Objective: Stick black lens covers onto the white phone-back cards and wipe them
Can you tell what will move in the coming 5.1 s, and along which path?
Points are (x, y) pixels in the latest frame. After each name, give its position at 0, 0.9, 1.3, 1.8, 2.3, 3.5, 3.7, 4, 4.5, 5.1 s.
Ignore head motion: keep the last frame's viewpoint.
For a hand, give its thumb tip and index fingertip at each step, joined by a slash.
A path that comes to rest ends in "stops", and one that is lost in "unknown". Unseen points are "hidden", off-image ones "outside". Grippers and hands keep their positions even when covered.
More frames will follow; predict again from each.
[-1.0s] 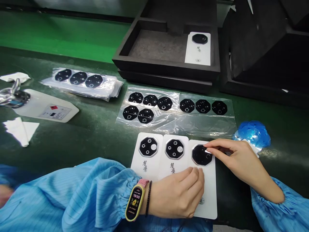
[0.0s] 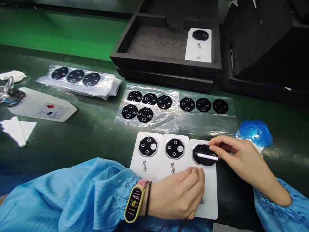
left hand: (201, 198)/(204, 179) (198, 196)/(203, 179) (199, 196)/(204, 178) (200, 198)/(204, 178) (199, 196)/(205, 178) (198, 192)/(205, 173) (197, 193)/(204, 175) (198, 193)/(205, 175) (198, 192)/(204, 175) (199, 187)/(206, 172)
right hand: (211, 144)/(209, 149) (207, 144)/(202, 148) (206, 143)/(203, 148) (207, 143)/(203, 147) (207, 143)/(203, 148) (206, 142)/(204, 148) (206, 141)/(204, 148) (207, 142)/(202, 148) (208, 142)/(202, 148) (210, 147)/(198, 145)

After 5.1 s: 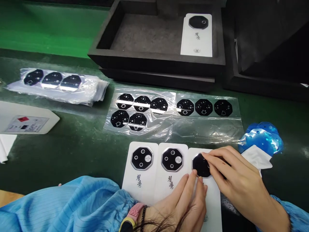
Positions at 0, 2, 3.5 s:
left hand: (201, 206)/(208, 188) (191, 196)/(200, 190) unknown
right hand: (212, 160)/(198, 158) (216, 169)/(199, 154) unknown

